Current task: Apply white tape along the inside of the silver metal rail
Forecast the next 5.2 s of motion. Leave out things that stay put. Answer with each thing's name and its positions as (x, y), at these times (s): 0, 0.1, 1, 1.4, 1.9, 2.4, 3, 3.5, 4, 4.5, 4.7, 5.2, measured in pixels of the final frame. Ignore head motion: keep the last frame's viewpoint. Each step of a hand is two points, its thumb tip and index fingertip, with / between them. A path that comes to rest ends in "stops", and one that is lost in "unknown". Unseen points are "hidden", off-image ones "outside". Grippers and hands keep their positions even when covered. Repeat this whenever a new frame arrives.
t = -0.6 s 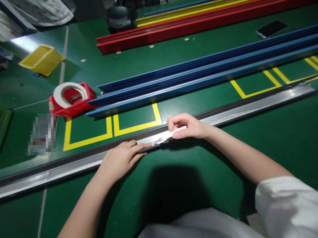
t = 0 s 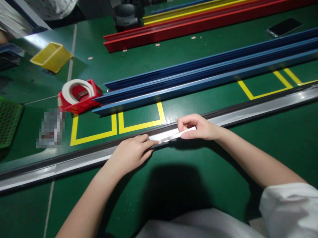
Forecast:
left hand: (152, 149)/(158, 143) (152, 149)/(159, 142) (154, 149)/(163, 141) (155, 149)/(165, 140) (157, 148)/(166, 141) (159, 148)/(170, 140) (161, 147)/(172, 140) (164, 146)/(173, 140) (166, 146)/(172, 141) (173, 146)/(171, 141) (172, 146)/(171, 142) (163, 149)/(169, 142)
right hand: (181, 139)/(185, 136) (182, 139)/(186, 136) (179, 140)/(185, 137) (180, 141)/(184, 137) (183, 137)/(186, 136) (182, 137)/(186, 136) (182, 138)/(186, 137) (182, 138)/(186, 137) (183, 139)/(185, 137) (186, 136)/(185, 136) (186, 134)/(186, 135) (188, 138)/(186, 137)

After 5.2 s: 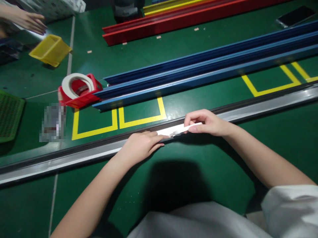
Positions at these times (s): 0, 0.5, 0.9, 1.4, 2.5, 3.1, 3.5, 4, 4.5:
white tape roll: (190, 127) (189, 127) (190, 128) (190, 128) (192, 125) (198, 124) (201, 125) stops
left hand: (163, 144)/(169, 137) (162, 143)/(170, 136) (164, 143)/(173, 136) (167, 142)/(175, 136) (173, 143)/(174, 136) (164, 144)/(170, 137) stops
right hand: (188, 132)/(187, 132) (187, 132)/(187, 131) (186, 134)/(187, 133) (186, 135)/(187, 134) (189, 130)/(191, 130) (195, 130)/(201, 128) (198, 130)/(207, 128) (199, 129)/(210, 126) (202, 126)/(210, 126)

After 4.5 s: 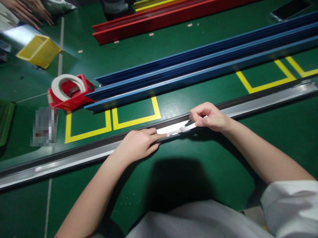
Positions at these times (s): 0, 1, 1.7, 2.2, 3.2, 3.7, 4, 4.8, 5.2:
left hand: (158, 142)/(167, 135) (165, 141)/(173, 134) (171, 139)/(178, 133) (175, 138)/(181, 132) (164, 144)/(171, 136) (162, 143)/(171, 136) (162, 143)/(173, 136) (174, 142)/(177, 135) (175, 142)/(178, 135)
right hand: (194, 124)/(203, 125) (194, 128)/(203, 128) (192, 129)/(200, 129) (193, 129)/(201, 128) (195, 135)/(197, 133) (198, 131)/(198, 131) stops

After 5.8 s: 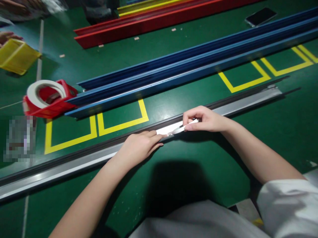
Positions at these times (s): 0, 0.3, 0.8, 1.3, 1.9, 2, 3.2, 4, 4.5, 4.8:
white tape roll: (187, 126) (188, 124) (186, 125) (186, 125) (188, 126) (187, 125) (191, 127) (193, 125) stops
left hand: (162, 144)/(167, 136) (157, 145)/(161, 137) (154, 144)/(162, 137) (158, 142)/(166, 134) (165, 143)/(167, 134) (164, 142)/(167, 134) (160, 142)/(167, 135) (165, 141)/(168, 137) (167, 140)/(172, 135) (171, 139)/(174, 133)
right hand: (186, 130)/(188, 130) (186, 130)/(189, 129) (185, 130)/(187, 129) (185, 130)/(187, 129) (187, 131)/(185, 131) (188, 130)/(187, 130) (190, 133)/(191, 131) (192, 129)/(198, 128) (193, 130)/(198, 127) (196, 128)/(192, 127)

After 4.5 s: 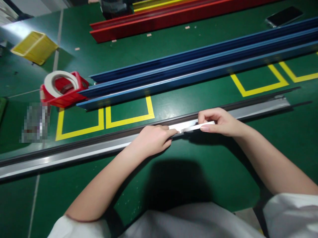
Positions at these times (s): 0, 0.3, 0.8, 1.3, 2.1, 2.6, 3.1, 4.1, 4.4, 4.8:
white tape roll: (201, 126) (200, 125) (207, 122) (205, 125) (204, 126) (204, 126) (201, 125) (206, 125) (204, 122) (201, 122)
long silver metal rail: (148, 135) (147, 135) (147, 135) (143, 136) (144, 137) (143, 136) (143, 136) (142, 136) (142, 136) (137, 138)
left hand: (171, 139)/(176, 134) (176, 139)/(179, 133) (176, 140)/(179, 132) (162, 144)/(168, 136) (163, 141)/(173, 136) (174, 140)/(173, 136) (173, 141)/(175, 135) (178, 139)/(181, 132) stops
right hand: (200, 131)/(205, 129) (203, 129)/(199, 129) (206, 126)/(212, 125) (203, 130)/(208, 128) (202, 131)/(208, 130) (202, 132)/(206, 130) (204, 129)/(201, 128) (202, 132)/(206, 129) (206, 126)/(202, 125) (205, 122)/(201, 123)

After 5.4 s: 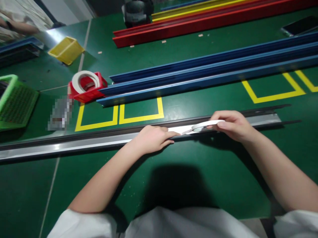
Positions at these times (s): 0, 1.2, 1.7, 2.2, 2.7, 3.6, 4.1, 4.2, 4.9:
white tape roll: (207, 125) (213, 120) (212, 122) (211, 123) (212, 123) (213, 120) stops
long silver metal rail: (142, 137) (147, 131) stops
left hand: (173, 141)/(179, 135) (170, 137)/(179, 133) (174, 136)/(181, 132) (175, 136)/(184, 131) (179, 136)/(187, 130) (184, 136)/(189, 129) (177, 135)/(183, 129) (177, 134)/(185, 130) (180, 135)/(188, 130)
right hand: (215, 124)/(210, 127) (214, 122)/(212, 125) (211, 125)/(210, 126) (214, 125)/(208, 127) (213, 125)/(211, 128) (219, 119)/(212, 123) (219, 119)/(216, 122) (218, 120)/(215, 123) (214, 122)/(212, 124)

